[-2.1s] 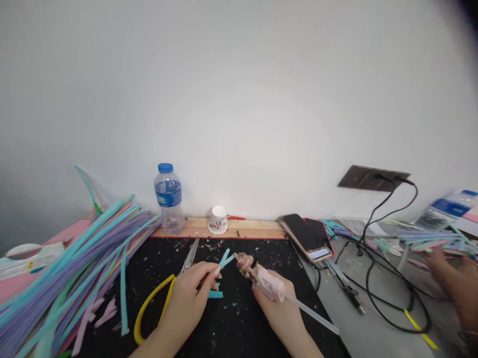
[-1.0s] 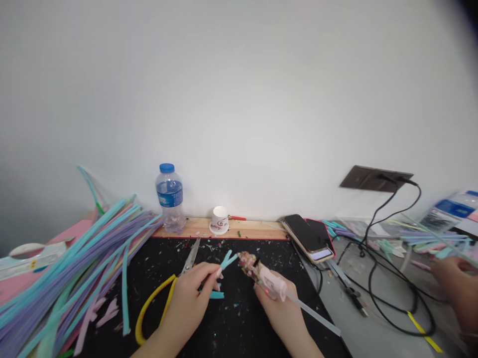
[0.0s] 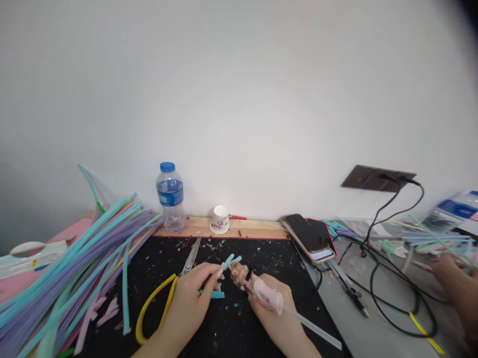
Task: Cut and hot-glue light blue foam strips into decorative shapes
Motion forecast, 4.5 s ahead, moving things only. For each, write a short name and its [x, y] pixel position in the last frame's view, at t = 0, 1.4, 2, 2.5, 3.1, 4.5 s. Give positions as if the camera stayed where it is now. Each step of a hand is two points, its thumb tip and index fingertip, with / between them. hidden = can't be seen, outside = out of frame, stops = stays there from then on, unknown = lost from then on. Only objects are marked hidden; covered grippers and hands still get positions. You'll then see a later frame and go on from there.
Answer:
right hand: [254, 292]/[263, 305] [259, 284]/[261, 294] [252, 292]/[260, 306] [254, 290]/[264, 304] [253, 292]/[260, 304] [253, 292]/[259, 301]

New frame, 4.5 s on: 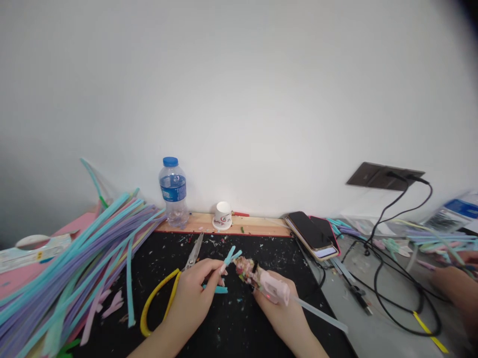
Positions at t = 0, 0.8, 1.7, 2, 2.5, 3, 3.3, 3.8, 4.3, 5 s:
pink hot glue gun: [267, 282] [269, 281] [260, 261] stops
short light blue folded strip: [230, 258] [231, 257] [244, 285] [244, 286] [244, 286] [244, 285] [243, 284] [241, 291] stops
left hand: [221, 268]/[227, 275] [222, 268]/[228, 275] [238, 288]/[238, 299] [240, 289]/[237, 299] [239, 289]/[237, 299] [236, 288]/[236, 298] [234, 289]/[243, 286] [237, 293]/[240, 294] [236, 290]/[237, 297] [233, 287]/[238, 292]
right hand: [257, 288]/[264, 297] [266, 280]/[266, 292] [256, 289]/[244, 270] [258, 285]/[246, 275] [257, 285]/[247, 279] [256, 285]/[246, 280] [256, 284]/[246, 282] [252, 289]/[242, 289] [252, 290]/[243, 294] [251, 289]/[243, 287]

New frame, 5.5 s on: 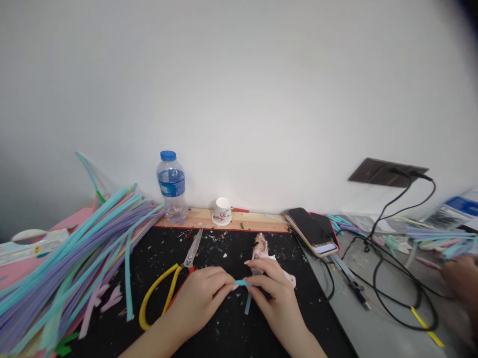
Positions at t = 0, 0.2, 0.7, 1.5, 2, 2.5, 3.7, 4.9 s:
short light blue folded strip: [240, 282] [240, 282] [241, 282] [242, 284] [236, 279] [224, 260] stops
short light blue folded strip: hidden hidden hidden hidden hidden [215, 277] [220, 278] [232, 266]
left hand: [233, 283]/[236, 292] [234, 282]/[237, 293] [233, 281]/[238, 288] [232, 281]/[238, 289] [230, 279]/[234, 284] [210, 263]/[212, 268] [214, 271]/[216, 279] [225, 269]/[233, 271]
right hand: [251, 283]/[243, 284] [251, 282]/[243, 283] [252, 280]/[245, 283] [248, 282]/[239, 277] [246, 277]/[240, 279] [234, 259]/[232, 261] [246, 264]/[237, 261] [243, 271]/[240, 279]

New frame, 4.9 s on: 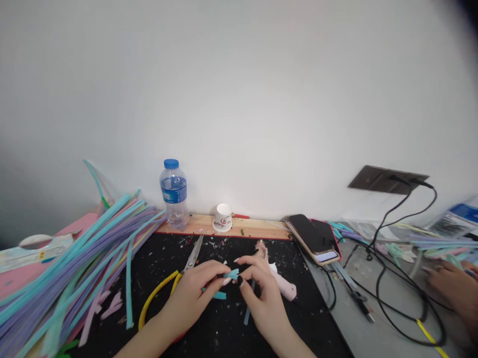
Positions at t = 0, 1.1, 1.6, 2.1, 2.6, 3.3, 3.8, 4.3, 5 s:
pink hot glue gun: [269, 267] [269, 267] [269, 267] [269, 267] [261, 267] [271, 266] [261, 274] stops
short light blue folded strip: [232, 273] [236, 272] [236, 276] [234, 277] [226, 261] stops
left hand: [224, 277]/[232, 279] [223, 276]/[231, 280] [224, 276]/[231, 285] [222, 276]/[229, 285] [214, 264]/[219, 275] [213, 262]/[216, 275] [213, 267]/[217, 279] stops
right hand: [243, 279]/[240, 287] [245, 277]/[241, 286] [247, 282]/[243, 289] [248, 281]/[243, 285] [280, 284]/[273, 261] [263, 277]/[257, 268] [257, 285]/[256, 294] [254, 287]/[257, 296] [255, 287]/[253, 294]

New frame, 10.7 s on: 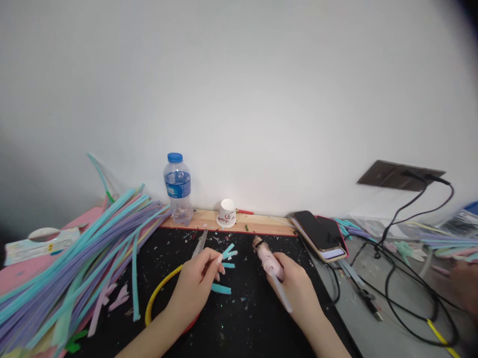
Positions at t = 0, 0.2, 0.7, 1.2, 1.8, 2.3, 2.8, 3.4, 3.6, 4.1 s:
short light blue folded strip: [228, 253] [233, 259] [240, 269] [242, 271] [232, 258] [231, 257] [231, 257] [233, 259] [234, 260] [247, 282]
left hand: [219, 258]/[222, 272] [225, 262]/[227, 278] [231, 275]/[233, 286] [232, 276]/[236, 288] [223, 266]/[225, 278] [221, 265]/[223, 277] [221, 265]/[224, 277] [222, 266]/[226, 278] [224, 266]/[227, 279] [236, 281]/[237, 298]
right hand: [271, 268]/[271, 265] [274, 269]/[273, 250] [262, 278]/[257, 271] [260, 277]/[254, 274] [274, 263]/[269, 258] [300, 259]/[290, 253] [306, 262]/[300, 263] [298, 249]/[292, 258] [281, 261]/[273, 262] [254, 283]/[247, 266]

